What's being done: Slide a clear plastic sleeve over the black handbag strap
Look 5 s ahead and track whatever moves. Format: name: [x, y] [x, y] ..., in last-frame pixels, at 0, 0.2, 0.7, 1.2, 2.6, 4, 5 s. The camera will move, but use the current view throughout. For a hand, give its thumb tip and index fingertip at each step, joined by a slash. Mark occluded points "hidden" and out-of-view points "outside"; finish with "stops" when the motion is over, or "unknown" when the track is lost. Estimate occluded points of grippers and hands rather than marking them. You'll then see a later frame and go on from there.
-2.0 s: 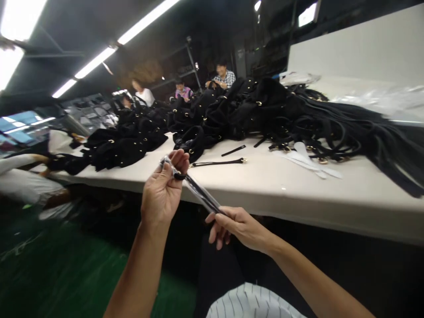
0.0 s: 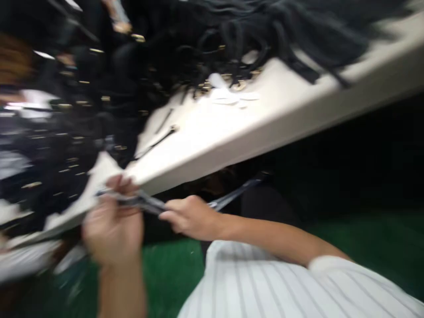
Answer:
black handbag strap: [213, 206] [147, 219] [168, 224] [132, 238] [126, 227] [94, 237] [161, 226]
clear plastic sleeve: [149, 202] [127, 211] [139, 200] [93, 230] [109, 215] [73, 228] [133, 215]
left hand: [151, 187]/[155, 177] [90, 196]/[94, 184] [135, 218]/[153, 204] [56, 260]/[73, 261] [110, 224]/[133, 216] [42, 232]/[59, 212] [126, 213]/[134, 200]
right hand: [160, 222]/[173, 233] [151, 217]/[159, 227] [124, 202]/[122, 215] [113, 223]/[126, 224] [14, 218]/[34, 231] [104, 242]/[120, 247] [130, 216]/[133, 225]

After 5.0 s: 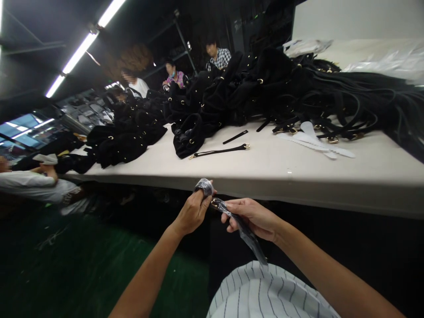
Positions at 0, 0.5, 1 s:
black handbag strap: [242, 228] [250, 227] [253, 216]
clear plastic sleeve: [219, 204] [223, 206] [240, 197]
left hand: [209, 198]/[215, 190] [213, 203]/[218, 196] [224, 203]/[233, 212]
right hand: [226, 204]/[221, 213] [231, 203]/[225, 196] [237, 188]/[232, 188]

